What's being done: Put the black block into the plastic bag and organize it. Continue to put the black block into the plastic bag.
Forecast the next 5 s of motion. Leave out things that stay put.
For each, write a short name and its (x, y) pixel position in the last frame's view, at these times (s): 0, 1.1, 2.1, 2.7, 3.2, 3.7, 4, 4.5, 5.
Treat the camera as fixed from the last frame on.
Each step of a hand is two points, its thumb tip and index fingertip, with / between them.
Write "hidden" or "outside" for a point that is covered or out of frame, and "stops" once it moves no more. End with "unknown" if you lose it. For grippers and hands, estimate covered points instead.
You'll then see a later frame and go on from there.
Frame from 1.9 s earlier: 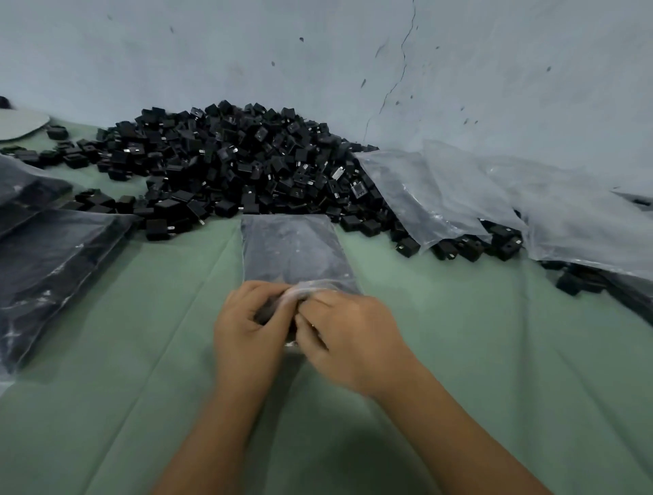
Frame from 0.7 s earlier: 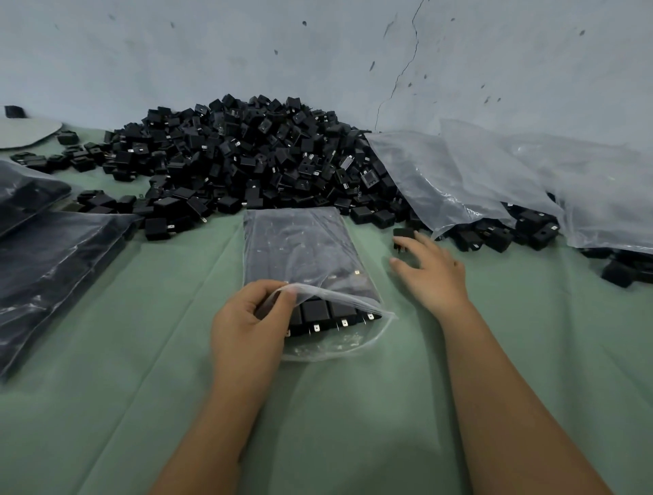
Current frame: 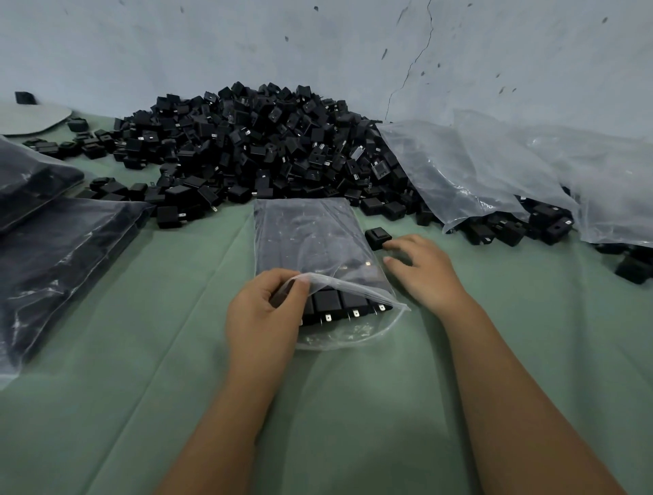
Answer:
black plug block: (377, 238) (320, 299) hidden hidden hidden hidden hidden hidden hidden
black plug block: (371, 206) (371, 206) (371, 206) (371, 206) (371, 206) (371, 206) (374, 222) (438, 253) (328, 307)
left hand: (301, 278)/(311, 284) (300, 279)/(308, 274) (320, 282)/(325, 283) (317, 278)/(323, 286) (306, 276)/(313, 287) (313, 276)/(316, 287) (311, 275)/(313, 289) (310, 280)/(315, 285) (301, 284)/(305, 277)
right hand: (386, 255)/(381, 243) (327, 316)/(325, 298) (307, 237)/(345, 232) (311, 235)/(333, 216) (365, 244)/(355, 254) (359, 217)/(372, 183) (365, 226)/(363, 214) (419, 252)/(442, 229) (315, 318)/(321, 294)

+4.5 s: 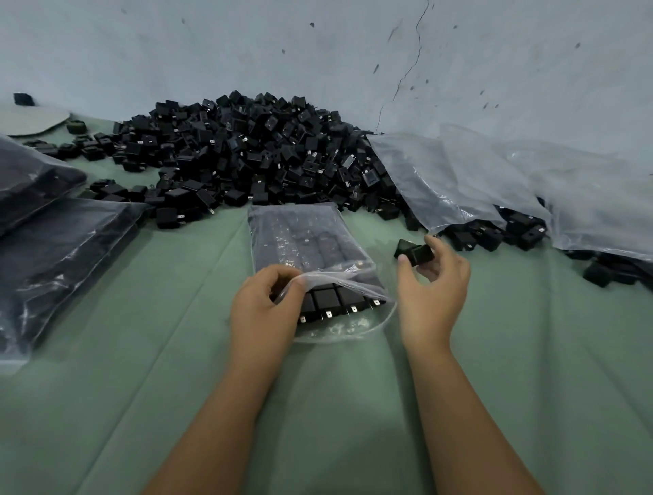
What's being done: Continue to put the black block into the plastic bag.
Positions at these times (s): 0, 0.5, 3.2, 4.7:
black plug block: (420, 255) (319, 304) hidden hidden
black plug block: (404, 250) (404, 250) (404, 250) (362, 291)
right hand: (403, 254)/(424, 233) (306, 313)/(312, 291) (295, 282)/(296, 300) (356, 296)/(362, 253)

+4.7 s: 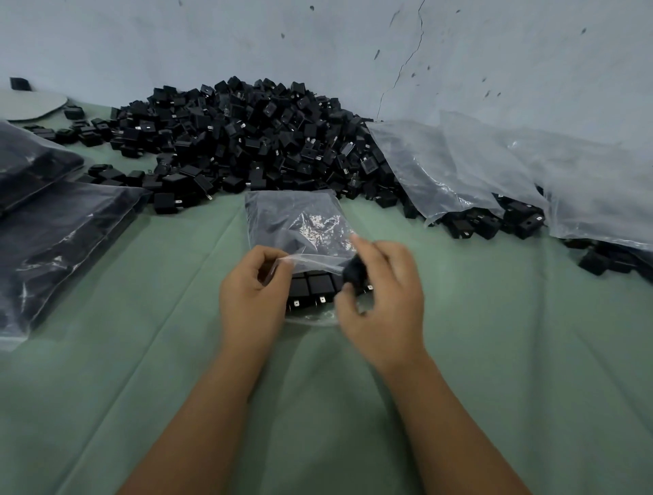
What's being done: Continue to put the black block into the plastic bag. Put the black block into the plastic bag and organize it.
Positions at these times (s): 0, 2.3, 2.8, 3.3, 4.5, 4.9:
stack of empty clear plastic bags: (452, 165) (452, 165) (452, 165) (452, 165) (475, 146) (460, 155)
left hand: (286, 261)/(292, 264) (296, 260)/(299, 262) (296, 262)/(298, 263) (287, 256)/(290, 255) (442, 232)/(454, 220) (412, 217)/(398, 200)

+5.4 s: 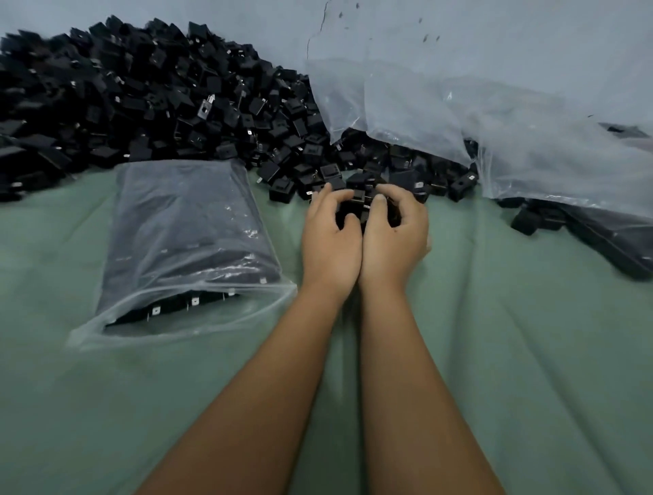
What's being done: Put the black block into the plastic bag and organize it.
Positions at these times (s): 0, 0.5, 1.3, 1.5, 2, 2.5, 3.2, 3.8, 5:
clear zip bag of black blocks: (184, 250) (184, 250) (168, 236) (182, 235) (187, 233) (184, 234) (192, 238) (194, 238) (211, 241)
black plug block: (380, 209) (315, 231) (192, 277) (204, 280) (173, 275) (184, 260) hidden hidden hidden
left hand: (349, 215)/(359, 190) (263, 260)/(301, 256) (173, 308)/(185, 277) (173, 270)/(182, 273) (150, 240)/(165, 244) (145, 235)/(158, 240) (55, 222)/(108, 215) (70, 193)/(102, 176) (106, 192)/(127, 183)
right hand: (381, 199)/(378, 186) (283, 219)/(325, 220) (179, 274)/(188, 221) (184, 283)/(189, 249) (178, 294)/(147, 269) (176, 293)/(173, 265) (153, 285)/(177, 245) (159, 277)/(186, 231) (185, 217)/(210, 186)

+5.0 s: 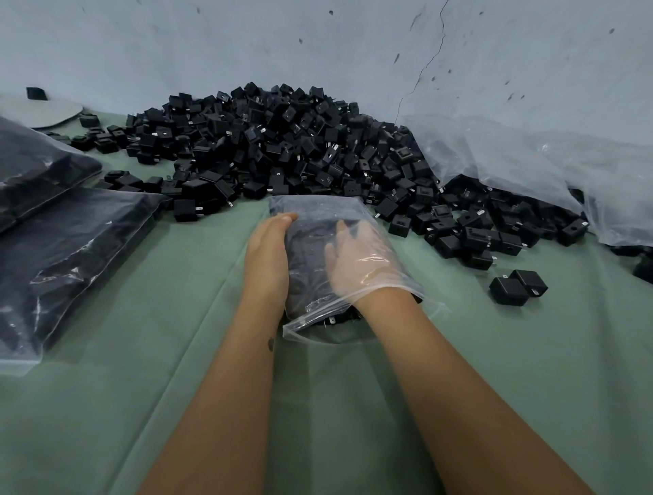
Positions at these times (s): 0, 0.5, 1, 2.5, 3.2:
black plug block: (508, 291) (508, 291) (508, 291) (391, 294) (374, 294)
left hand: (288, 218)/(303, 212) (298, 220)/(308, 214) (326, 272)/(313, 240) (366, 271)/(368, 267) (367, 272)/(373, 271)
right hand: (335, 242)/(349, 218) (328, 255)/(326, 232) (434, 282)/(421, 287) (379, 287)/(387, 284) (394, 298)/(383, 292)

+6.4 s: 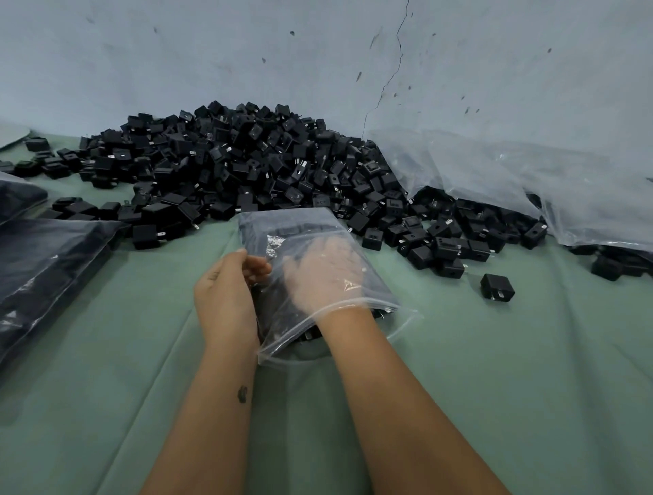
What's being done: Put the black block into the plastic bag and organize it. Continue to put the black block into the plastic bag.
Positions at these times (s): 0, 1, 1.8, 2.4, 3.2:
clear zip bag of black blocks: (311, 281) (314, 280) (326, 281) (319, 283) (318, 278)
black plug block: (497, 288) (497, 288) (497, 288) (497, 288) (443, 263)
left hand: (240, 252)/(262, 263) (257, 258)/(276, 264) (280, 282)/(298, 281) (290, 287)/(311, 285) (329, 321)/(347, 285)
right hand: (292, 252)/(323, 245) (313, 263)/(318, 272) (302, 336)/(300, 300) (368, 308)/(356, 310) (432, 271)/(445, 244)

